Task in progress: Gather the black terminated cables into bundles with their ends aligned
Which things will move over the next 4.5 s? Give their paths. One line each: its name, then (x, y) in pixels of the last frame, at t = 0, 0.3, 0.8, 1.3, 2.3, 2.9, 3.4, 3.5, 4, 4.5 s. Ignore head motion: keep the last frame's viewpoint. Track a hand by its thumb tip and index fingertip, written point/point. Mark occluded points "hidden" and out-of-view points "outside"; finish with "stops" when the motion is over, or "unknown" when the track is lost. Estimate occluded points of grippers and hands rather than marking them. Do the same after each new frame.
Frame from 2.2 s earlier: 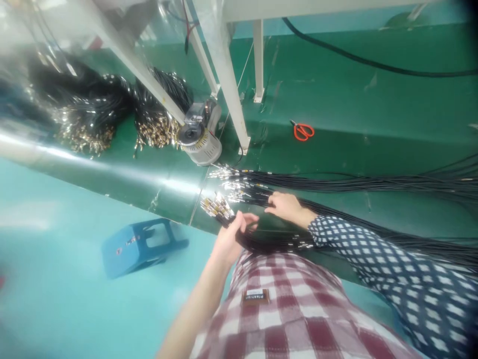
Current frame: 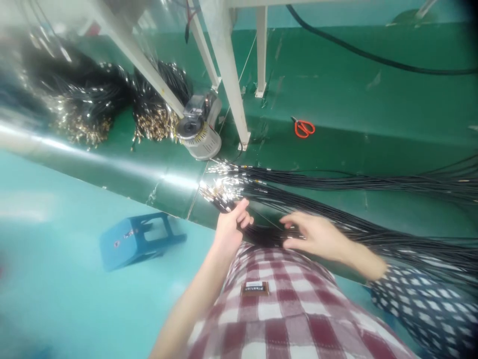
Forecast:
left hand: (249, 199)/(241, 210) (248, 197)/(248, 201) (243, 207)/(242, 228) (236, 202)/(238, 208) (243, 205)/(247, 206) (235, 211)/(236, 219) (237, 206)/(237, 204) (240, 204)/(241, 200) (247, 204)/(247, 203) (242, 203)/(243, 207)
right hand: (289, 239)/(288, 226) (272, 215)/(273, 225) (263, 204)/(265, 208) (267, 203)/(269, 206) (262, 223)/(266, 228) (260, 203)/(260, 202) (266, 212)/(269, 215) (270, 219)/(274, 223) (274, 229)/(279, 232) (281, 241)/(285, 243)

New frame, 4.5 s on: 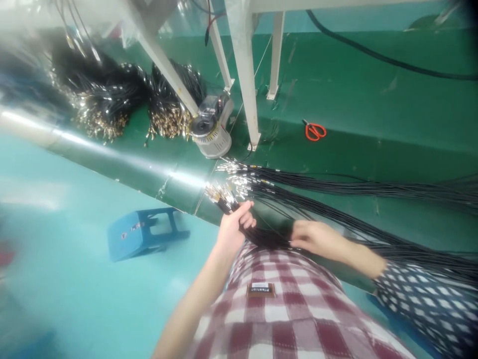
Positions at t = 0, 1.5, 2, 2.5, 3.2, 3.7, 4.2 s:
left hand: (250, 201)/(251, 205) (250, 206)/(251, 201) (254, 204)/(256, 203) (248, 205)/(247, 206) (245, 203)/(244, 213) (252, 204)/(254, 207) (244, 203)/(241, 219)
right hand: (286, 242)/(291, 244) (273, 218)/(277, 224) (272, 215)/(275, 221) (289, 242)/(295, 251) (274, 199)/(274, 201) (265, 214)/(266, 220) (265, 207)/(266, 210)

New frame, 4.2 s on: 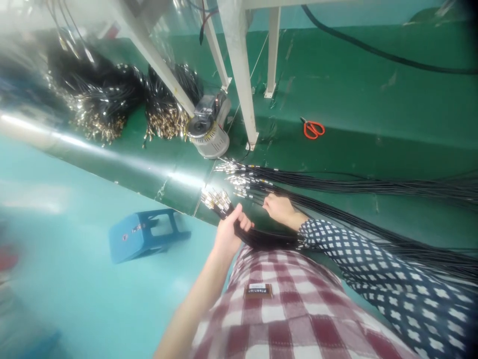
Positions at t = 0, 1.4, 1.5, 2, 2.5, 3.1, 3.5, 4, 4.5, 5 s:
left hand: (243, 204)/(240, 220) (255, 209)/(252, 208) (255, 209)/(252, 209) (252, 208)/(248, 211) (252, 207)/(245, 214) (247, 204)/(247, 204) (248, 207)/(249, 207) (245, 207)/(243, 205) (260, 205)/(257, 204) (258, 204)/(257, 206)
right hand: (264, 207)/(266, 210) (285, 235)/(284, 239) (281, 232)/(281, 235) (292, 234)/(294, 238) (284, 231)/(283, 238) (294, 229)/(297, 231) (260, 220)/(261, 229) (266, 208)/(270, 212) (265, 216)/(272, 219) (258, 216)/(262, 220)

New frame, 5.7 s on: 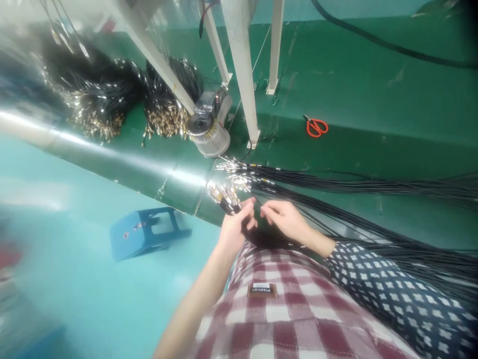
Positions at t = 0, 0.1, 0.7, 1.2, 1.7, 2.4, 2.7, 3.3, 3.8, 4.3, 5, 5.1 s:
left hand: (253, 203)/(256, 199) (255, 204)/(257, 202) (241, 203)/(237, 224) (243, 206)/(238, 223) (244, 205)/(241, 213) (248, 204)/(243, 209) (246, 202)/(245, 205) (237, 202)/(241, 215) (243, 203)/(243, 208) (256, 203)/(257, 203) (248, 202)/(253, 200) (250, 204)/(254, 201)
right hand: (260, 210)/(261, 222) (258, 211)/(262, 224) (274, 198)/(273, 200) (257, 196)/(257, 196) (255, 199)/(256, 202) (265, 218)/(268, 223) (270, 221)/(270, 225) (279, 219)/(285, 224) (263, 204)/(264, 206) (266, 214)/(270, 220) (280, 229)/(280, 234) (274, 227)/(276, 233)

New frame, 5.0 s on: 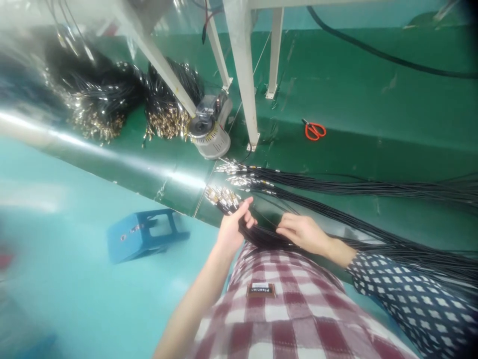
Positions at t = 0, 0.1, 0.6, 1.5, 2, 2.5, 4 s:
left hand: (248, 202)/(252, 200) (250, 204)/(253, 201) (243, 204)/(242, 220) (244, 206)/(244, 214) (251, 201)/(249, 199) (252, 204)/(254, 206) (248, 206)/(253, 209)
right hand: (279, 229)/(279, 234) (273, 227)/(274, 233) (263, 203)/(264, 204) (261, 198)/(260, 197) (266, 211)/(268, 213) (256, 212)/(257, 213) (295, 233)/(297, 235)

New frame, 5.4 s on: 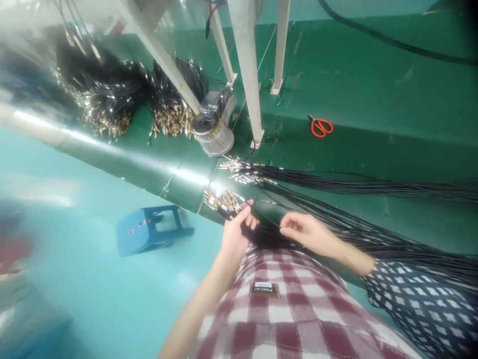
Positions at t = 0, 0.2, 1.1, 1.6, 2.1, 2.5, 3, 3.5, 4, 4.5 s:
left hand: (250, 206)/(250, 204) (248, 207)/(248, 201) (250, 211)/(252, 212) (242, 227)/(244, 231) (251, 207)/(249, 206) (252, 214)/(251, 208) (251, 211)/(254, 210) (251, 211)/(254, 211) (248, 209)/(246, 216) (253, 206)/(253, 206)
right hand: (281, 230)/(284, 234) (286, 233)/(288, 237) (265, 230)/(269, 234) (264, 227)/(266, 224) (276, 229)/(281, 232) (275, 225)/(282, 227) (272, 227)/(275, 230) (256, 220)/(256, 229) (279, 207)/(280, 210) (284, 234)/(286, 240)

